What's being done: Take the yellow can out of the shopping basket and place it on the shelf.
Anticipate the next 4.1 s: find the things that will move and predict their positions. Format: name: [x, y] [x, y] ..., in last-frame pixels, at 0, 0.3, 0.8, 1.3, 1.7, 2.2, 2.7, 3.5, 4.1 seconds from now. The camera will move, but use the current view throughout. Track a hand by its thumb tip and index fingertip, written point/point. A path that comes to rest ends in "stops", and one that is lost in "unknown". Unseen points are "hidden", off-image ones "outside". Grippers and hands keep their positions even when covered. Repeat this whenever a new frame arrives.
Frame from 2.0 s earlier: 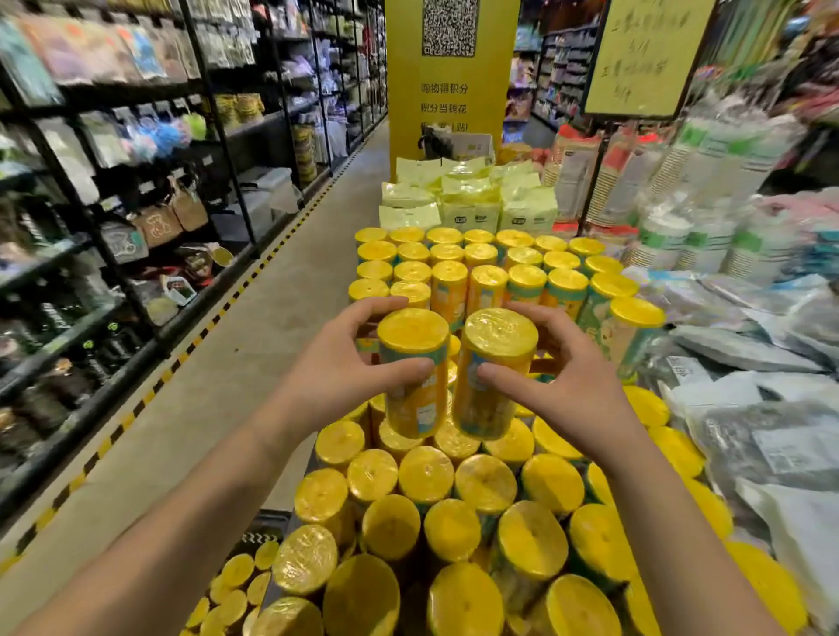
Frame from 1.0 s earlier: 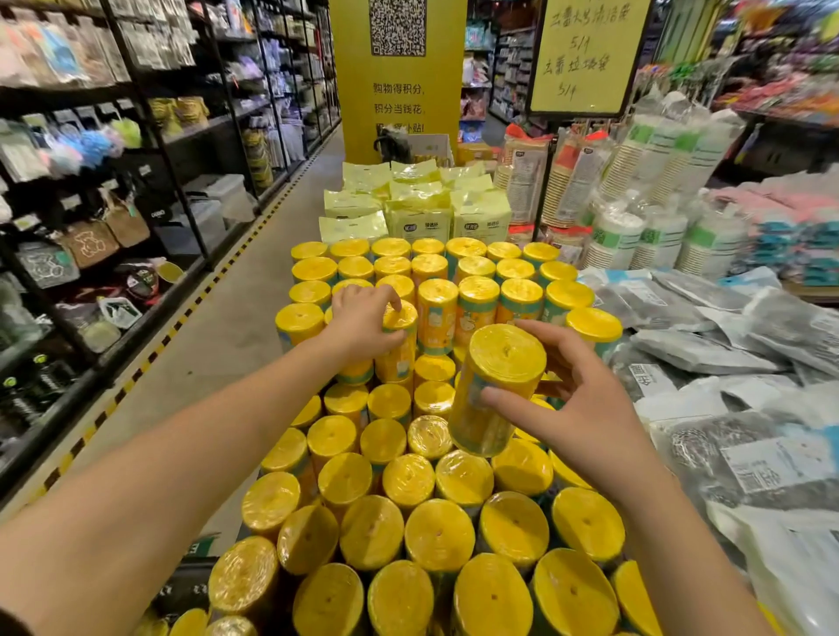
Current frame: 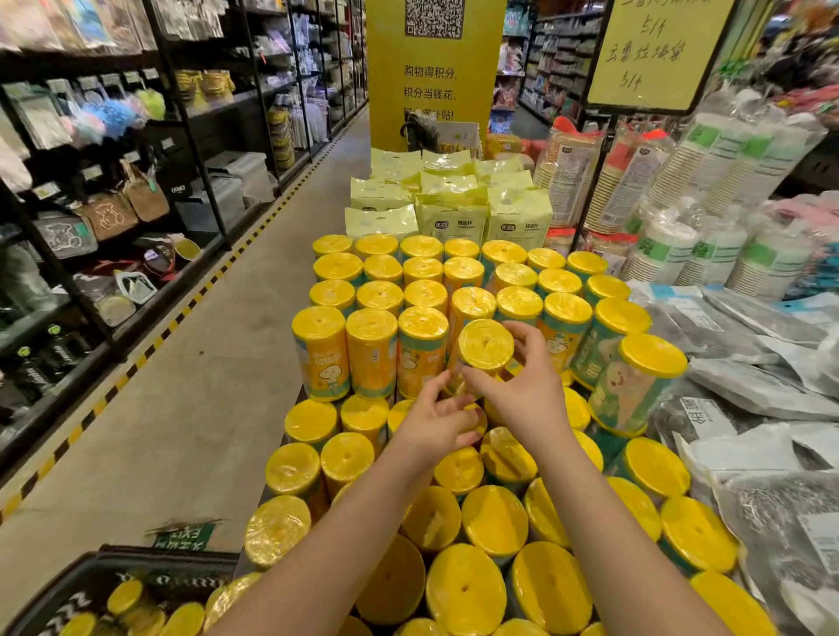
left hand: [477, 416]/[448, 377] [479, 415]/[443, 376] [478, 418]/[450, 373] [360, 471]/[371, 394] [112, 617]/[119, 514] outside outside outside outside/[18, 635]
right hand: [461, 364]/[501, 323] [456, 355]/[493, 322] [468, 364]/[503, 331] [407, 478]/[405, 394] [152, 613]/[165, 498] outside outside outside/[80, 617] outside/[73, 606]

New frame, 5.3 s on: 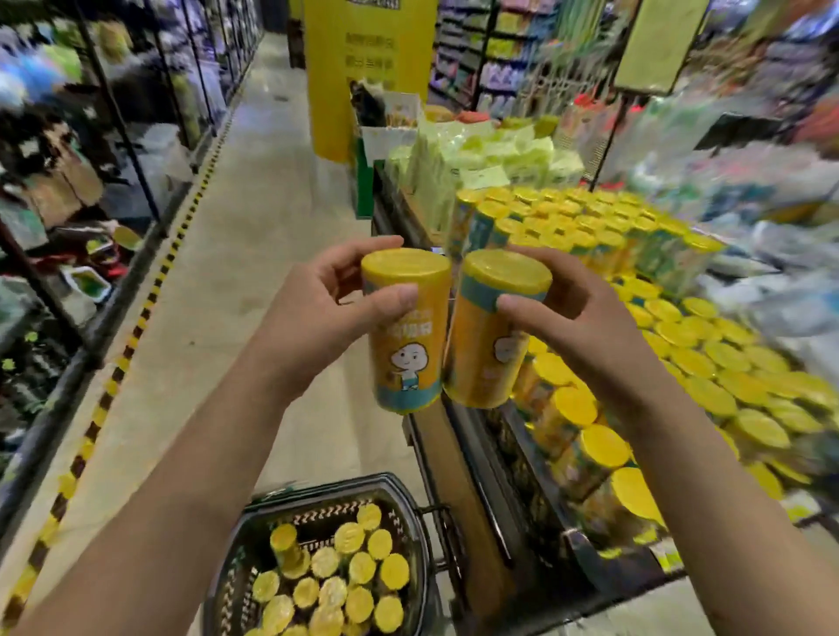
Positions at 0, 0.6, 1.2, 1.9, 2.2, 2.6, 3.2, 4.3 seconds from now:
orange cartoon can with yellow lid: [406, 330] [654, 327] [754, 282] [661, 252] [640, 256] [631, 257] [664, 246] [664, 246]
orange cartoon can with yellow lid: [492, 329] [747, 324] [831, 273] [802, 249] [797, 251] [780, 259] [711, 243] [701, 244]
left hand: [411, 298]/[402, 244] [700, 308]/[650, 262] [801, 266]/[753, 226] [688, 245]/[668, 217] [658, 254]/[647, 232] [646, 250]/[636, 232] [691, 280]/[681, 269] [676, 284]/[662, 260]
right hand: [504, 298]/[505, 251] [758, 307]/[738, 268] [829, 267]/[808, 233] [798, 251]/[790, 219] [796, 256]/[784, 226] [783, 262]/[766, 235] [702, 248]/[699, 220] [690, 270]/[685, 248]

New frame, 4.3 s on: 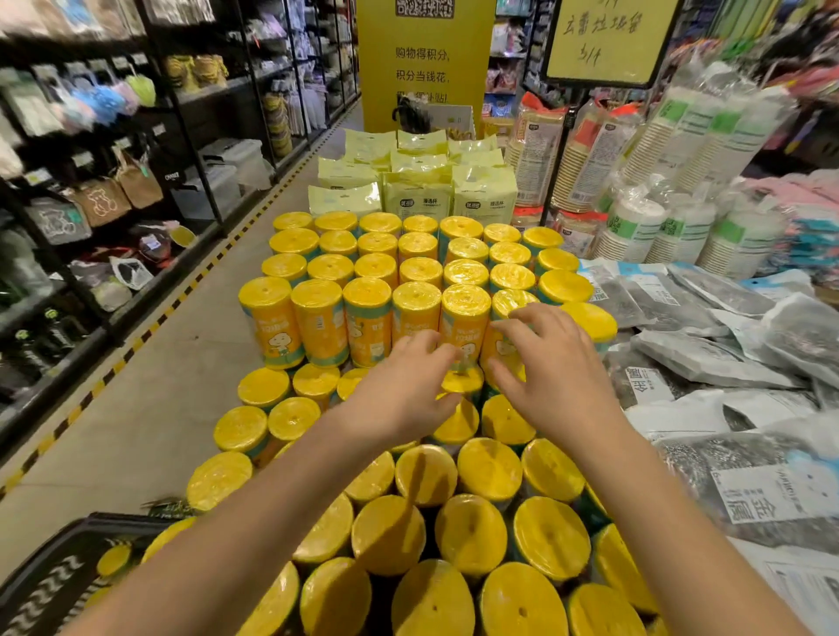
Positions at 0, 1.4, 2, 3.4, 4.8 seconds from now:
orange can with yellow lid: hidden [93, 576] [93, 576] [92, 600] outside
left hand: [453, 389]/[456, 343] outside outside outside outside
right hand: [490, 369]/[496, 330] outside outside [95, 619]/[102, 579] outside

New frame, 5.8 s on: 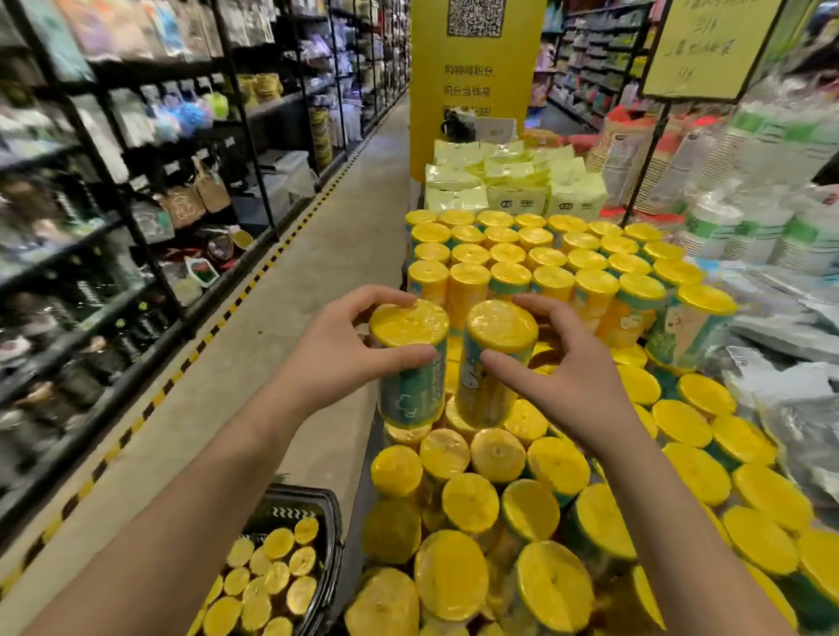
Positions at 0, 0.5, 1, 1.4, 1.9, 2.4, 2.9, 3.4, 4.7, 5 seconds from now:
teal can with yellow lid: [410, 363] [425, 328] [425, 323] [425, 324] [423, 317] stops
orange can with yellow lid: [493, 363] [523, 348] [546, 351] [518, 350] [483, 314] [472, 315] [474, 316] [476, 316] hidden hidden
left hand: [433, 352]/[417, 301] [454, 316]/[433, 277] [446, 310]/[426, 284] [444, 319]/[428, 292] [481, 372]/[461, 336] [485, 377]/[451, 338] [478, 364]/[457, 321] [356, 395]/[355, 343] [151, 598]/[167, 565] [182, 628]/[191, 595]
right hand: [489, 355]/[515, 295] [519, 344]/[545, 285] [540, 353]/[570, 293] [511, 348]/[539, 295] [467, 321]/[499, 283] [467, 314]/[487, 288] [477, 323]/[496, 283] [382, 400]/[375, 347] [192, 590]/[201, 554] [226, 628]/[227, 584]

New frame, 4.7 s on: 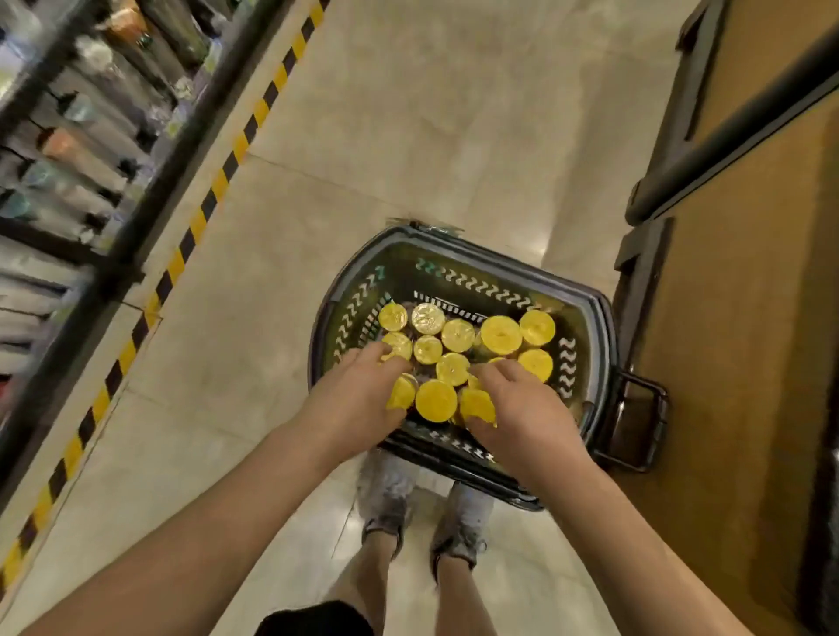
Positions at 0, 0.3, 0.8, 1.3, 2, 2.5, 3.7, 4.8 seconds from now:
orange can with yellow lid: [400, 392] [400, 392] [406, 389] [399, 341] hidden hidden hidden hidden
wide teal can with yellow lid: [437, 400] [437, 400] [433, 395] [446, 346] hidden hidden hidden hidden
left hand: [405, 408]/[411, 359] [403, 408]/[404, 370] [408, 413]/[405, 369] [406, 369]/[398, 308] unknown
right hand: [469, 419]/[469, 363] [453, 421]/[448, 370] [446, 426]/[434, 378] [446, 379]/[455, 307] unknown

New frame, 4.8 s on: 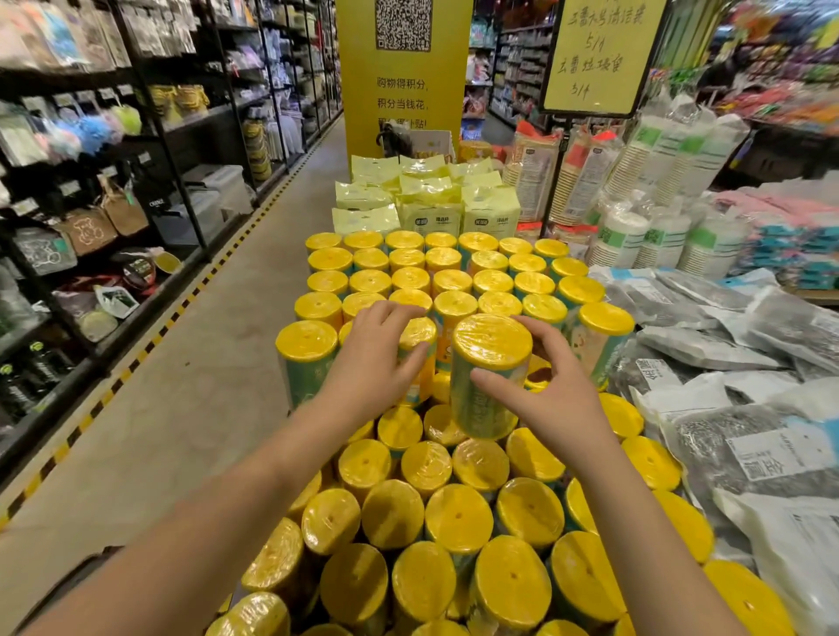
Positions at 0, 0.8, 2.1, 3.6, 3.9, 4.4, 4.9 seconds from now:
wide teal can with yellow lid: [488, 375] [458, 355] [343, 425] hidden hidden hidden hidden
wide teal can with yellow lid: [192, 616] [192, 616] [192, 616] [192, 616] [196, 616] [184, 629] [116, 580]
can with yellow lid: [224, 596] [224, 596] [224, 596] [224, 596] [224, 596] [219, 596] [164, 567]
left hand: [429, 344]/[424, 309] [461, 415]/[441, 378] outside/[21, 522] outside/[166, 610] outside/[204, 594] outside/[189, 606] [104, 600]/[123, 546]
right hand: [476, 374]/[513, 312] [449, 355]/[487, 319] [22, 602]/[47, 506] [192, 634]/[209, 603] [205, 621]/[219, 590] [210, 613]/[229, 577] [151, 585]/[179, 544]

